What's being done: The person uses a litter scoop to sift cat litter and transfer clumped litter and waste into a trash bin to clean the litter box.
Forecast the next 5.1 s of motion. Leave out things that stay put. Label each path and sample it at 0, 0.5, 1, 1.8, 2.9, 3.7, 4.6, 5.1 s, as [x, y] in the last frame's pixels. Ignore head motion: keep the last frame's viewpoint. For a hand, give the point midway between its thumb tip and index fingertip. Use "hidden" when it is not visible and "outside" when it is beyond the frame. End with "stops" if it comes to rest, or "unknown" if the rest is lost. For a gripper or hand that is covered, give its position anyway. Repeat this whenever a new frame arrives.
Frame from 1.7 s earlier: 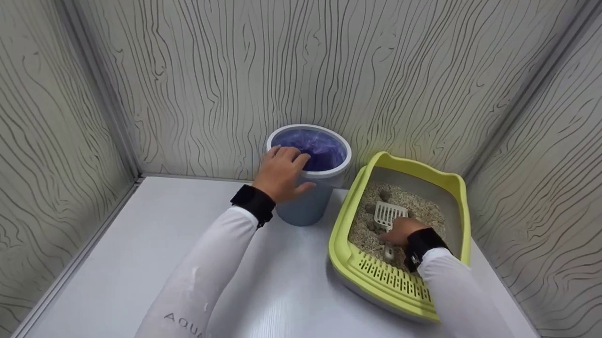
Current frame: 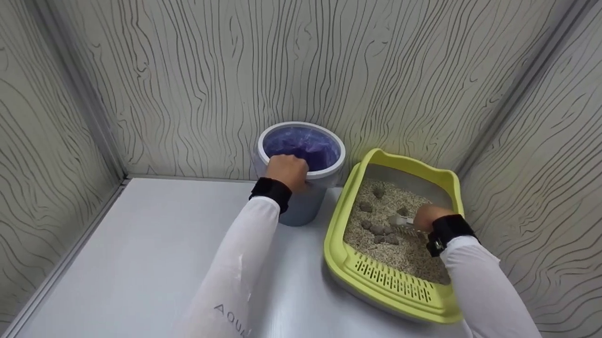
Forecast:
white slotted litter scoop: hidden hidden [397, 201] [407, 180] [394, 191] [388, 188] [406, 171] [344, 129]
gray litter clump: [403, 211] [400, 204] [398, 198] [401, 176] [390, 195] [382, 193] [402, 170] [340, 136]

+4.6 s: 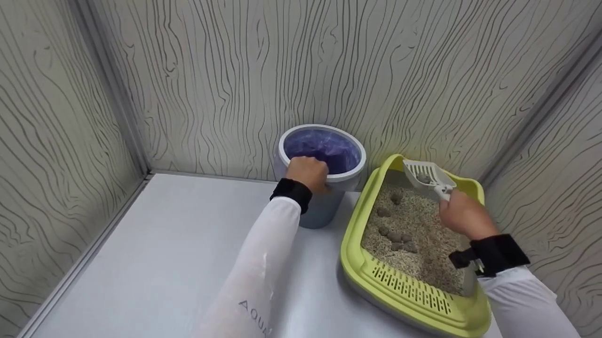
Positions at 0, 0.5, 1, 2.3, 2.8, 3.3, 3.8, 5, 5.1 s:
white slotted litter scoop: [429, 179] [367, 135] [335, 140] [425, 178] [420, 217] [406, 213] [404, 210] [405, 203] [405, 202]
blue trash bin with purple liner: [321, 175] [321, 176] [321, 176] [321, 175] [320, 175] [321, 175] [321, 175] [322, 188] [321, 190]
gray litter clump: [424, 178] [362, 141] hidden hidden hidden hidden hidden hidden hidden
left hand: [330, 193] [331, 193] [330, 191] [330, 193] [330, 192] [330, 193] [329, 192] [327, 208] [328, 211]
right hand: [448, 212] [391, 166] [369, 158] [449, 213] [447, 231] [426, 231] [419, 231] unknown

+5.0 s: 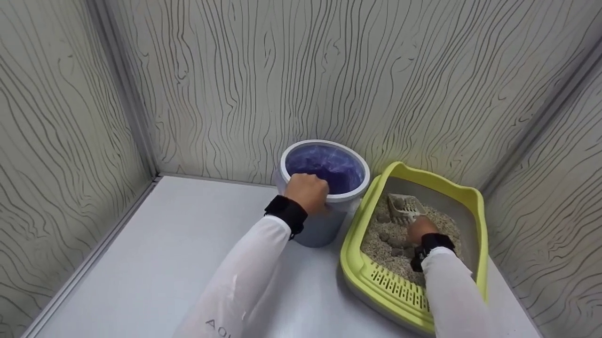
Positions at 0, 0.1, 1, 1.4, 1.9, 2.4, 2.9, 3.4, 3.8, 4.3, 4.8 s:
white slotted litter scoop: [405, 209] [405, 209] [419, 199] [425, 197] [418, 202] [421, 202] [408, 168] [337, 174] [343, 173] [394, 167] [425, 197]
blue trash bin with purple liner: [323, 192] [322, 194] [319, 209] stops
gray litter clump: [399, 202] [400, 202] [418, 194] [428, 198] [421, 203] [421, 203] [407, 166] hidden hidden hidden hidden
left hand: [328, 212] [328, 214] [320, 236] stops

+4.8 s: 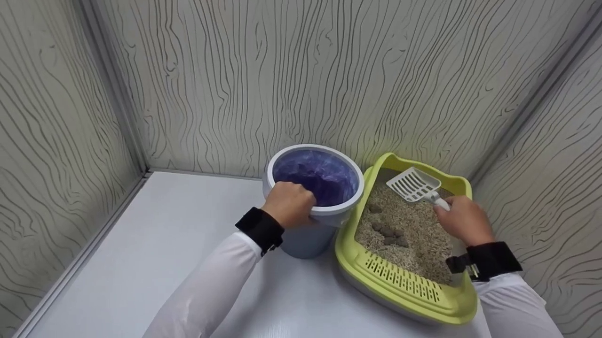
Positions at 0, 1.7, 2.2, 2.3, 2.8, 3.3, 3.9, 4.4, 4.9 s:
white slotted litter scoop: [417, 187] [415, 237] [410, 221] [409, 218] [405, 205] [415, 198] [430, 188] [417, 197] [413, 201]
gray litter clump: [397, 232] [397, 232] [399, 216] [400, 213] [402, 199] [410, 195] [422, 189] [407, 202] [416, 205]
right hand: [442, 218] [443, 256] unknown

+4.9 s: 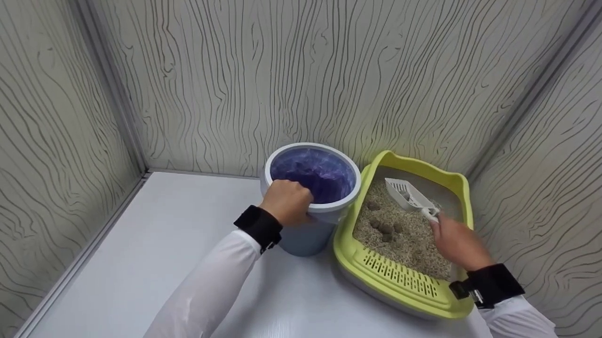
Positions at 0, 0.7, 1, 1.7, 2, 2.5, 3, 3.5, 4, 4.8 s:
white slotted litter scoop: [410, 198] [415, 199] [411, 200] [412, 194] [409, 167] [341, 155] [330, 161] [358, 154] [403, 163] [423, 231]
gray litter clump: [412, 202] [408, 201] [404, 206] [402, 198] [397, 172] [338, 165] hidden hidden hidden hidden
right hand: [437, 233] [441, 237] [440, 236] [440, 230] [439, 202] [381, 181] [373, 181] [395, 186] [439, 198] [456, 249]

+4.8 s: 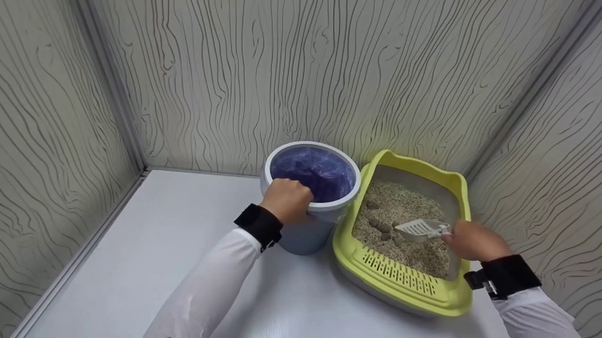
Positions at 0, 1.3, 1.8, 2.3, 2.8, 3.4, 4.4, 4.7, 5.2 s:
white slotted litter scoop: [422, 230] [397, 215] [391, 208] [396, 199] [414, 190] [415, 191] [407, 201] stops
gray litter clump: [395, 225] [393, 209] [389, 202] [393, 194] [403, 188] [405, 191] [396, 203] [406, 207] hidden
right hand: [454, 248] [418, 239] [410, 231] [417, 224] [432, 225] [434, 227] [433, 236] [431, 236] [433, 241]

